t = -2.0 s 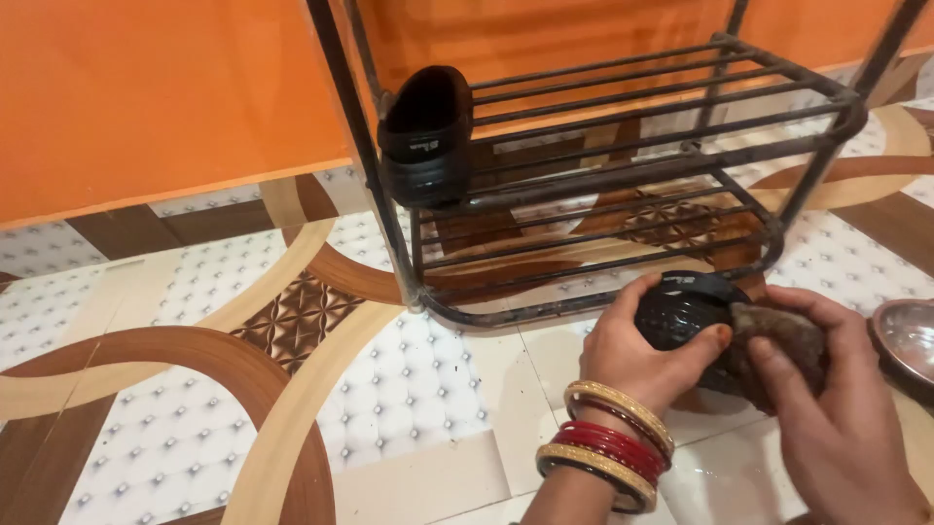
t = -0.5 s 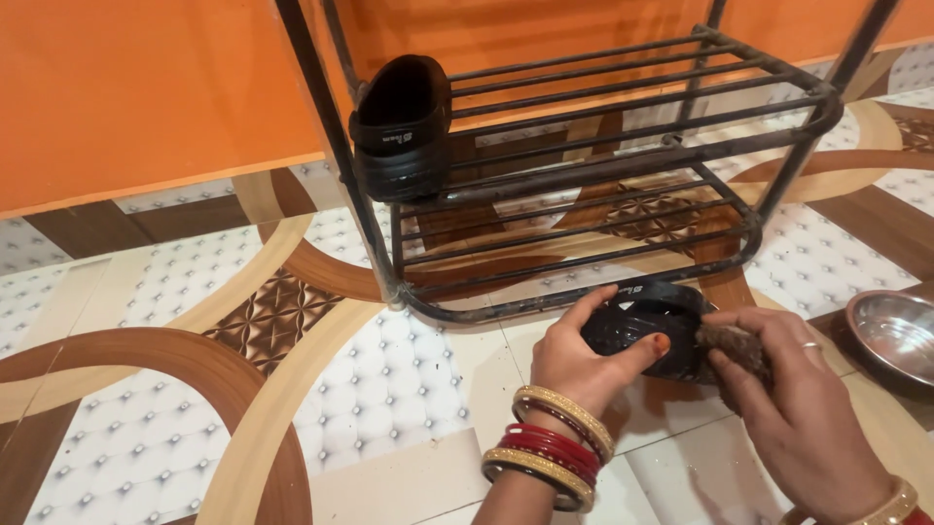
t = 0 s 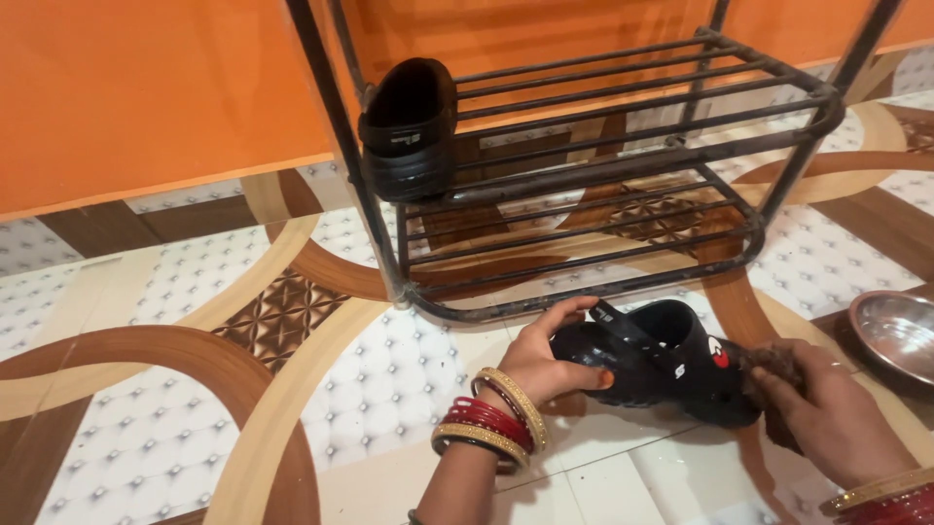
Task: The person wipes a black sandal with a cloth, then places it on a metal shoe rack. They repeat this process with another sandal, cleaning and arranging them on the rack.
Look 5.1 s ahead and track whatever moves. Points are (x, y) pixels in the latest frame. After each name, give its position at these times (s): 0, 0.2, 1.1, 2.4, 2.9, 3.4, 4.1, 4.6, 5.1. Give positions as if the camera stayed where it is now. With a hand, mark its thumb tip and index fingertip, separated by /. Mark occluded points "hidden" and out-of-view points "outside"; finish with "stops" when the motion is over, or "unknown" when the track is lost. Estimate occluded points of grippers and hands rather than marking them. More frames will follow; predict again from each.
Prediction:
black clog sandal with red-white charm: (660, 362) (660, 374) (656, 375) (657, 379) (673, 386) (694, 362) (694, 357) (696, 358) (667, 387)
brown cleaning cloth: (773, 372) (760, 386) (726, 349) (723, 322) (717, 330) (642, 397) (630, 397) (637, 387) (709, 379)
left hand: (611, 386)/(599, 302) (584, 410)/(581, 328) (660, 421)/(627, 324) (668, 454)/(618, 333) (665, 451)/(596, 363) (670, 465)/(606, 387) (660, 471)/(609, 386) (672, 463)/(608, 387) (673, 464)/(608, 382)
right hand: (759, 375)/(759, 359) (747, 382)/(757, 368) (724, 362)/(729, 324) (721, 332)/(729, 311) (699, 352)/(739, 298) (647, 400)/(645, 394) (642, 402)/(637, 395) (660, 400)/(651, 379) (698, 381)/(719, 359)

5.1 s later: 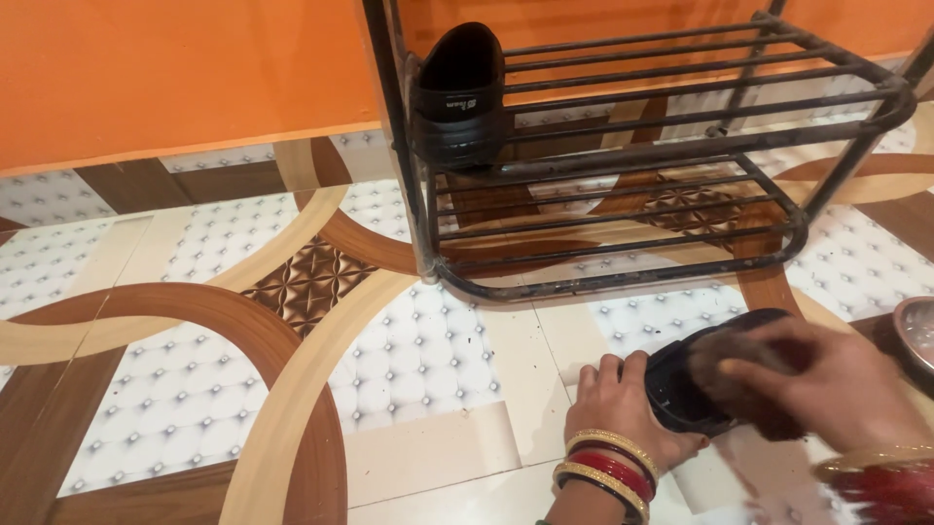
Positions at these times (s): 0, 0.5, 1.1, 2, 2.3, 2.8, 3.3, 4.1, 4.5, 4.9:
black clog sandal with red-white charm: (700, 376) (729, 374) (735, 374) (728, 403) (752, 383) (843, 318) (920, 212) (825, 83) (808, 85) (812, 61)
brown cleaning cloth: (741, 372) (835, 427) hidden hidden hidden hidden hidden hidden hidden hidden
left hand: (704, 452)/(638, 368) (704, 450)/(635, 373) (710, 366)/(666, 334) (685, 389)/(671, 388) (707, 366)/(693, 370) (785, 288)/(765, 272) (867, 151)/(810, 169) (779, 5)/(733, 47) (773, 16)/(749, 44) outside/(758, 29)
right hand: (731, 373)/(752, 352) (825, 436)/(845, 404) (742, 404)/(784, 366) (731, 428)/(776, 369) (758, 406)/(805, 341) (865, 338)/(910, 264) outside (866, 39)/(856, 32) (879, 46)/(868, 62) (806, 156)/(868, 74)

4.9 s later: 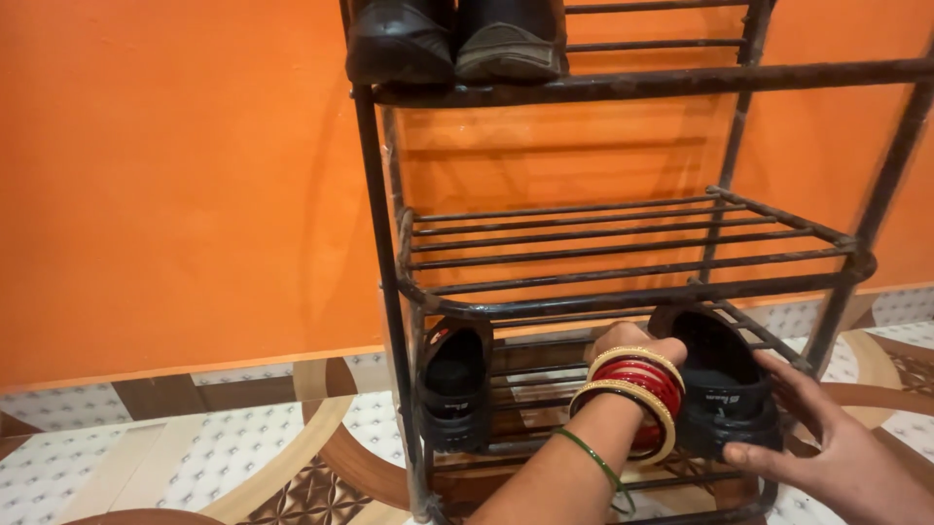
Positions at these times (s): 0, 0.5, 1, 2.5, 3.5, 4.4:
black clog sandal with red-white charm: (712, 379) (727, 377) (725, 359) (725, 333) (733, 330) (736, 327)
left hand: (671, 360)/(664, 368) (725, 374)/(675, 350) (757, 408)/(712, 360) (759, 402)/(702, 332) (770, 376)/(705, 334) (787, 363)/(725, 326)
right hand: (728, 443)/(767, 369) (744, 452)/(772, 377) (750, 412)/(784, 359) (754, 406)/(784, 380) (772, 392)/(795, 370) (805, 359)/(806, 332)

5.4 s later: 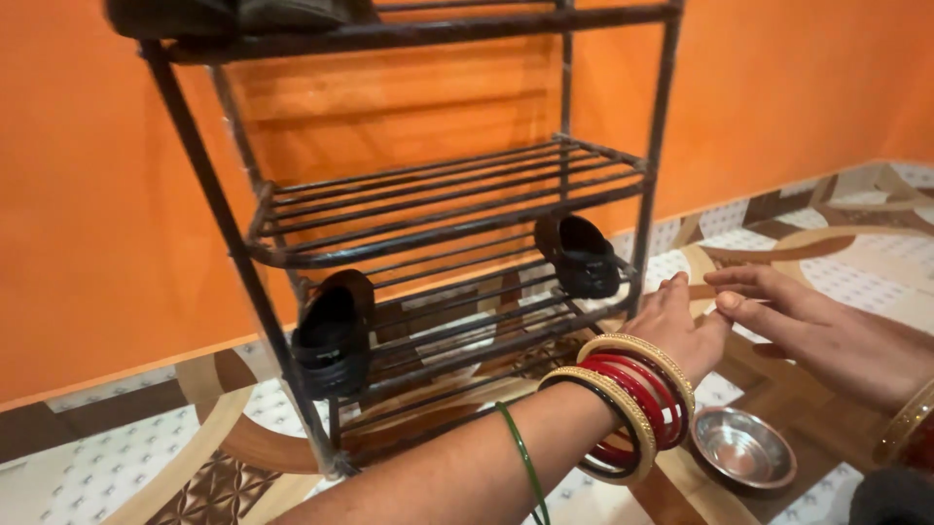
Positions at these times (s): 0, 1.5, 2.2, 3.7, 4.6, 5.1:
dusty black clog sandal with red-white charm: (893, 499) (893, 499) outside (831, 488) (633, 477) (607, 504)
left hand: (724, 309)/(674, 272) outside/(926, 515) outside (825, 519)/(779, 448) (603, 517)/(593, 453) outside/(570, 489)
right hand: (732, 296)/(719, 283) outside outside (854, 458)/(849, 415) (656, 460)/(659, 419) (618, 507)/(633, 473)

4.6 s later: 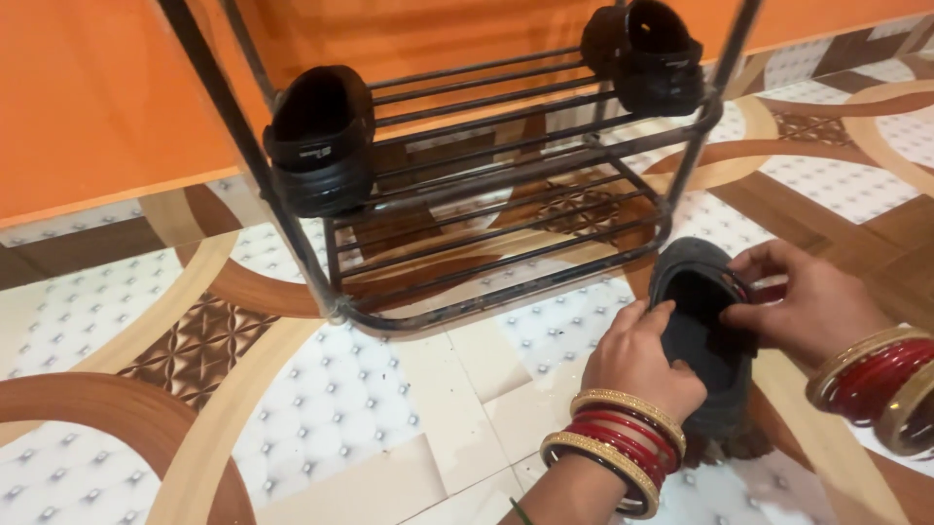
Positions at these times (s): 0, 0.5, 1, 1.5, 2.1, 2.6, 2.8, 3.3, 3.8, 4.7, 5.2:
brown cleaning cloth: (725, 443) (725, 443) (694, 423) (698, 407) (695, 369) (662, 358) (657, 407) (663, 363) (671, 319) (651, 371) (676, 322)
dusty black clog sandal with red-white charm: (702, 332) (656, 363) (647, 359) (643, 360) (653, 360) (645, 345) (647, 344) (642, 345) (637, 350) (649, 340) (639, 359)
left hand: (672, 367)/(661, 305) (649, 419)/(617, 347) (657, 458)/(600, 357) (650, 443)/(581, 344) (678, 425)/(617, 362) (654, 434)/(622, 395) (641, 444)/(627, 410) (643, 438)/(624, 410) (640, 442)/(626, 405) (648, 442)/(619, 411) (638, 450)/(619, 398)
right hand: (730, 316)/(736, 275) (669, 366)/(687, 335) (707, 449)/(692, 391) (708, 431)/(712, 395) (695, 391)/(699, 344) (663, 385)/(667, 343) (658, 442)/(653, 393) (674, 389)/(674, 357) (686, 343)/(678, 305) (674, 405)/(650, 373) (701, 350)/(690, 315)

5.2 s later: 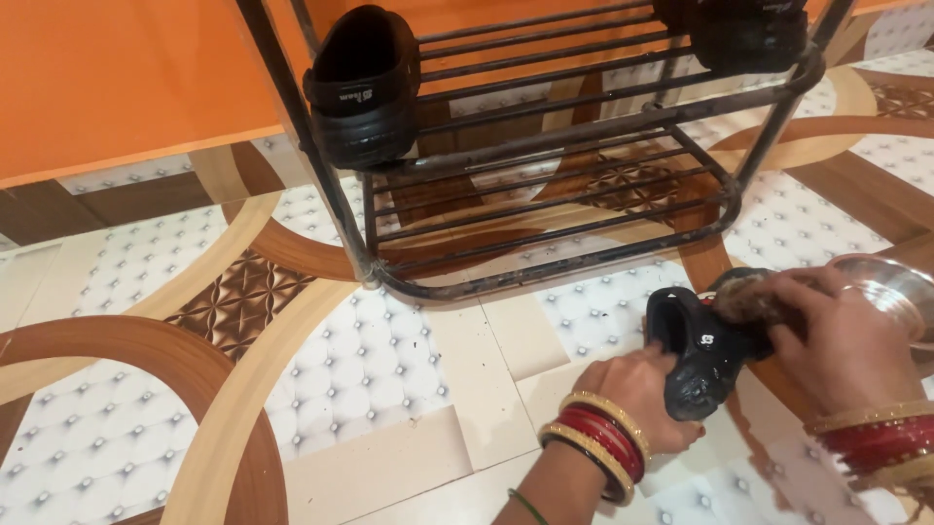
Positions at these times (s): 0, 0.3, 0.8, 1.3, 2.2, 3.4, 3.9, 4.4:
brown cleaning cloth: (749, 300) (729, 301) (811, 288) (696, 352) (767, 324) (759, 344) (703, 310) (700, 307)
dusty black clog sandal with red-white charm: (709, 335) (708, 318) (720, 350) (684, 369) (700, 374) (691, 383) (694, 385) (693, 393)
left hand: (700, 436)/(678, 379) (725, 400)/(677, 286) (660, 412)/(661, 313) (670, 386)/(662, 305) (707, 452)/(667, 329) (685, 396)/(662, 362) (684, 396)/(665, 360) (682, 412)/(670, 369)
right hand: (779, 333)/(768, 292) (746, 326)/(741, 286) (815, 308)/(807, 269) (704, 390)/(694, 357) (779, 337)/(768, 304) (763, 351)/(768, 334) (702, 309)/(696, 295) (711, 307)/(704, 294)

